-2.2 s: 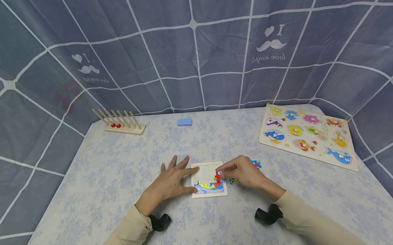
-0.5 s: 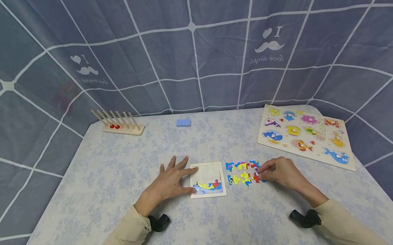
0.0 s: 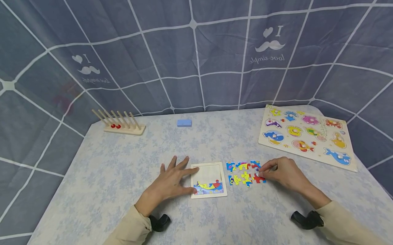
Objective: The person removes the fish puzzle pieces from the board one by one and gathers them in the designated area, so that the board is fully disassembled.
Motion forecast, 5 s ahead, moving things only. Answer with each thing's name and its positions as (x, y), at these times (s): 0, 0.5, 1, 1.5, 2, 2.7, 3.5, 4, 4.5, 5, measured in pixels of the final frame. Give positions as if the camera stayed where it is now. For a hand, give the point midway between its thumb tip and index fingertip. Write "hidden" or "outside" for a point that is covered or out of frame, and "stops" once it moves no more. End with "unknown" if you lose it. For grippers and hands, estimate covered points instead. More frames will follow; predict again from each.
blue jigsaw corner piece with yellow tip: (198, 189) (198, 189) (198, 189) (198, 189) (198, 189) (197, 189) (197, 188) (210, 188) (231, 194) (235, 195)
right hand: (258, 174) (240, 171) (202, 184) (198, 189) (199, 188) (197, 190) (195, 188) (207, 186) (228, 192) (232, 192)

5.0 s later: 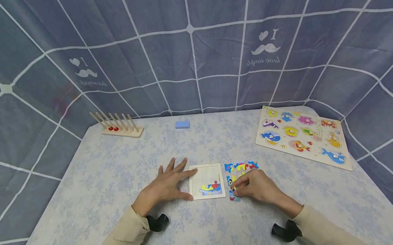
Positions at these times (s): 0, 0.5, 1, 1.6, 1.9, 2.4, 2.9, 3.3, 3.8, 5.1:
right hand: (231, 192) (232, 194) (230, 195) (224, 187) (210, 189) (209, 192) (208, 192) (207, 191) (207, 197) (210, 186)

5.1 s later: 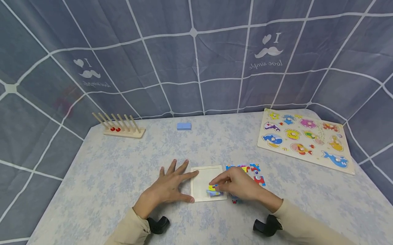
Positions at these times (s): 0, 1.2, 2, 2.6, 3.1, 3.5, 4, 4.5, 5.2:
yellow and blue jigsaw piece: (213, 191) (249, 197) (250, 197) (249, 197) (249, 197) (249, 197) hidden hidden hidden
right hand: (212, 188) (247, 194) (249, 195) (248, 195) (250, 196) (250, 195) (225, 183) (216, 185) (219, 201)

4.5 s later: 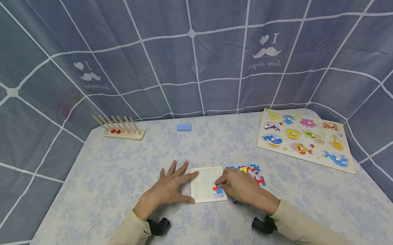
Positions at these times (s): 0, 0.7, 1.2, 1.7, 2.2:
red and blue jigsaw corner piece: (218, 191) (219, 197) (219, 189) (245, 191) (265, 196)
right hand: (216, 186) (219, 201) (216, 187) (242, 187) (263, 192)

